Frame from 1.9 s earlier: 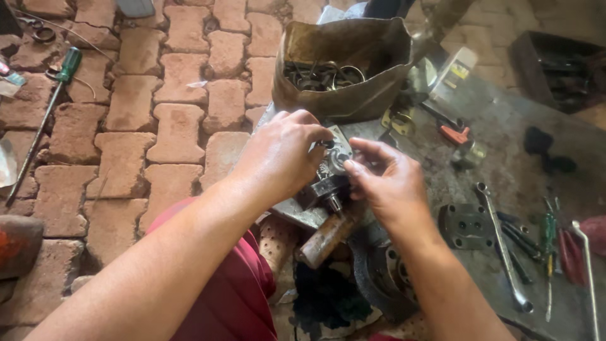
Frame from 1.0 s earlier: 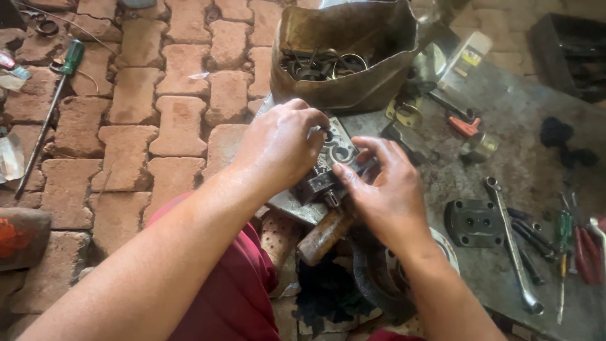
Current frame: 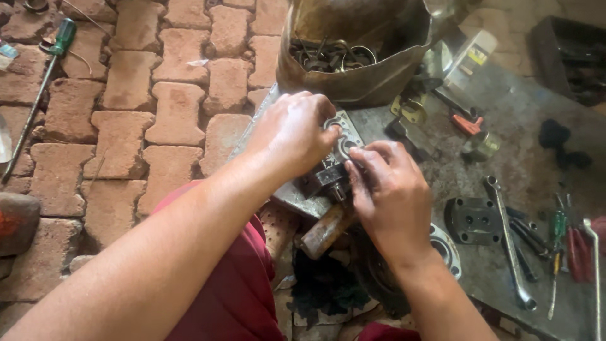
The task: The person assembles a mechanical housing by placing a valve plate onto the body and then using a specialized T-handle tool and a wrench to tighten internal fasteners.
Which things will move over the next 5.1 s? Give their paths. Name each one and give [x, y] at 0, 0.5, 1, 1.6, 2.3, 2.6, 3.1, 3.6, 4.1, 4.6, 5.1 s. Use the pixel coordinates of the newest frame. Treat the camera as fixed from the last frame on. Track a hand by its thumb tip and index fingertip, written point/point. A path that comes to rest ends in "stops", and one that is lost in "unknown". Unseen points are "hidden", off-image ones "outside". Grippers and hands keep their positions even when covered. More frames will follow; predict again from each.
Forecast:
figure-eight metal valve plate: [340, 138] [337, 137] [342, 144] [339, 143] [339, 139] [341, 141] [341, 142] [339, 140] [340, 142] [345, 142] [451, 228]
left hand: [337, 129]/[327, 116] [332, 127]/[330, 119] [327, 135]/[330, 127] [337, 141]/[328, 124] [335, 142]/[328, 122] [333, 142]/[328, 121] [329, 148]/[324, 112] [336, 147]/[322, 119] [332, 142]/[320, 121] [336, 143]/[331, 118] [416, 227]/[429, 194]
right hand: [349, 166]/[356, 151] [344, 167]/[345, 139] [346, 170]/[347, 139] [357, 175]/[358, 149] [357, 183]/[346, 144] [363, 181]/[341, 137] [362, 172]/[339, 123] [375, 204]/[349, 154] [345, 182]/[374, 135] [342, 170]/[362, 145] [439, 265]/[467, 225]

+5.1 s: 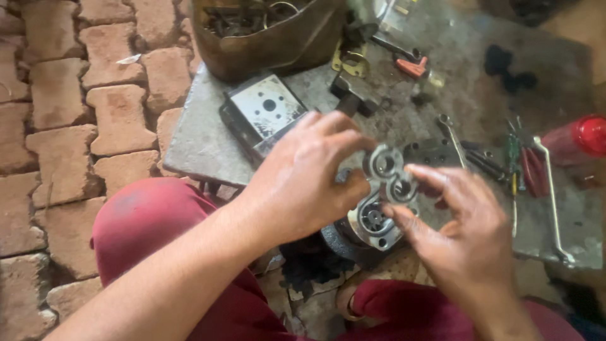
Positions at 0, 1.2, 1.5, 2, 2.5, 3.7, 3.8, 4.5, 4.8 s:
figure-eight metal valve plate: [392, 175] [402, 220] [402, 219] [401, 218] [400, 207] stops
left hand: [359, 182]/[368, 147] [364, 235]/[363, 208] [365, 235]/[373, 192] [365, 238]/[378, 198] [372, 237]/[368, 199] [357, 187]/[332, 164] [357, 186]/[333, 162] [341, 164]/[317, 147] [332, 160]/[312, 143]
right hand: [390, 214]/[410, 169] [406, 248]/[410, 204] [405, 247]/[408, 205] [406, 243]/[407, 201] [410, 224]/[406, 187] [429, 201]/[426, 130] [428, 195]/[421, 128] [438, 172]/[443, 121] [413, 186]/[423, 134]

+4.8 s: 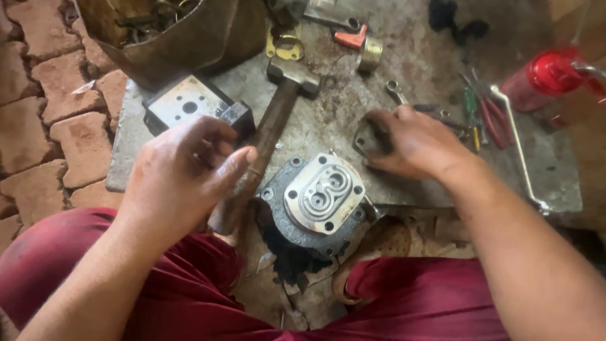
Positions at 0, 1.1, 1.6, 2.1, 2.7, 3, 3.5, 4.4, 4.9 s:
dark metal cover plate with bolt holes: [379, 139] [120, 208] [169, 214] [157, 220] [115, 234] [134, 227] [111, 222] [120, 236] [167, 148]
dark green rag: [294, 260] [294, 260] [294, 260] [286, 275] outside [1, 244] [76, 173] [290, 278] [290, 278]
left hand: [248, 156]/[229, 143] outside/[111, 153] [80, 195]/[172, 146] [86, 199]/[162, 153] [66, 216]/[149, 161] [106, 204]/[179, 168] [52, 197]/[107, 159] [40, 216]/[133, 149] outside/[195, 47]
right hand: [368, 164]/[370, 108] [291, 339]/[302, 295] [317, 259]/[333, 238] [326, 247]/[320, 249] [144, 257]/[144, 225] [124, 219]/[103, 181] [128, 198]/[90, 162] [326, 276]/[322, 241] [401, 242]/[403, 205]

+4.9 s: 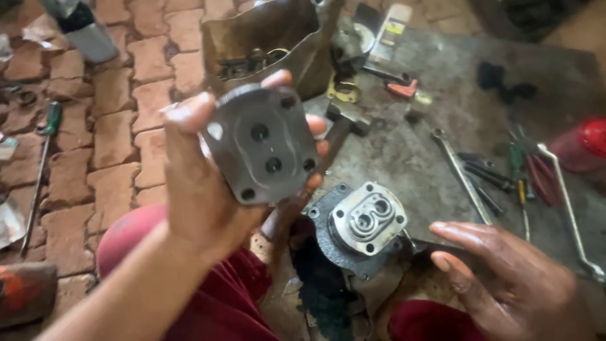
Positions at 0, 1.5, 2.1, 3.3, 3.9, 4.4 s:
dark metal cover plate with bolt holes: [262, 145] [318, 174] [314, 171] [339, 177] [348, 179] [323, 176]
left hand: [191, 84]/[288, 83] [268, 118]/[349, 124] [267, 118]/[342, 123] [360, 210]/[326, 118] [362, 197]/[338, 130] [286, 129]/[349, 152]
right hand: [436, 265]/[440, 230] [416, 261]/[414, 231] [419, 255]/[419, 225] [424, 251]/[427, 217] [429, 247]/[432, 218] [438, 252]/[445, 226]

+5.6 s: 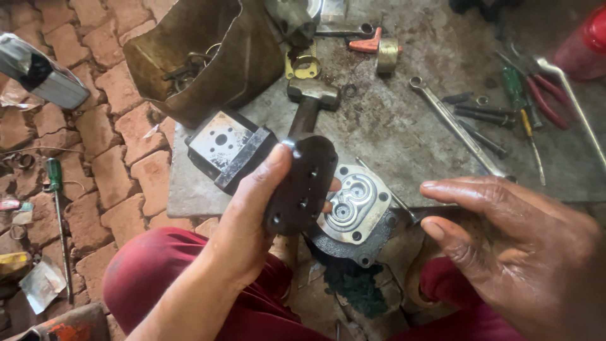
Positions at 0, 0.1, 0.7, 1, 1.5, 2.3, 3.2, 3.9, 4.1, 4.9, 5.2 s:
dark metal cover plate with bolt holes: [303, 185] [299, 184] [254, 168] [197, 152] [194, 153] [217, 145] [222, 138] [224, 147] stops
left hand: [276, 150]/[321, 158] [269, 146]/[319, 158] [193, 126]/[277, 127] [123, 122]/[206, 115] [189, 140]/[195, 123] [174, 132]/[207, 130] [203, 118]/[187, 130] [363, 237]/[333, 199] [359, 234]/[335, 199] stops
right hand: [428, 227]/[431, 188] [427, 226]/[431, 187] [433, 218]/[435, 182] [430, 220]/[433, 182] [426, 211]/[429, 173] [434, 222]/[433, 179] [416, 213]/[410, 178] [382, 219]/[368, 172] [382, 215]/[364, 180] stops

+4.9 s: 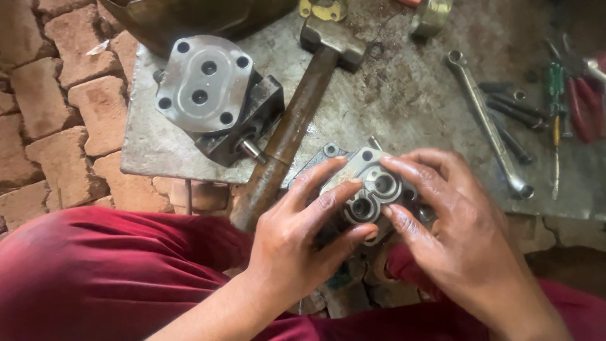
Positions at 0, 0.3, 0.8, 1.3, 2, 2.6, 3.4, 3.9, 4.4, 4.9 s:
left hand: [370, 231]/[357, 181] [371, 232]/[356, 182] [375, 239]/[355, 182] [374, 235]/[360, 180] [364, 230]/[350, 183] [374, 234]/[338, 171] [382, 218]/[357, 182] [384, 214]/[357, 179] [385, 218]/[358, 181] [387, 223]/[356, 176]
right hand: [395, 213]/[387, 163] [392, 213]/[386, 160] [394, 212]/[385, 162] [395, 215]/[388, 161] [402, 214]/[403, 158] [404, 212]/[406, 163] [579, 130]/[603, 108] [581, 134]/[598, 128] [552, 182]/[569, 163] [440, 225]/[439, 180]

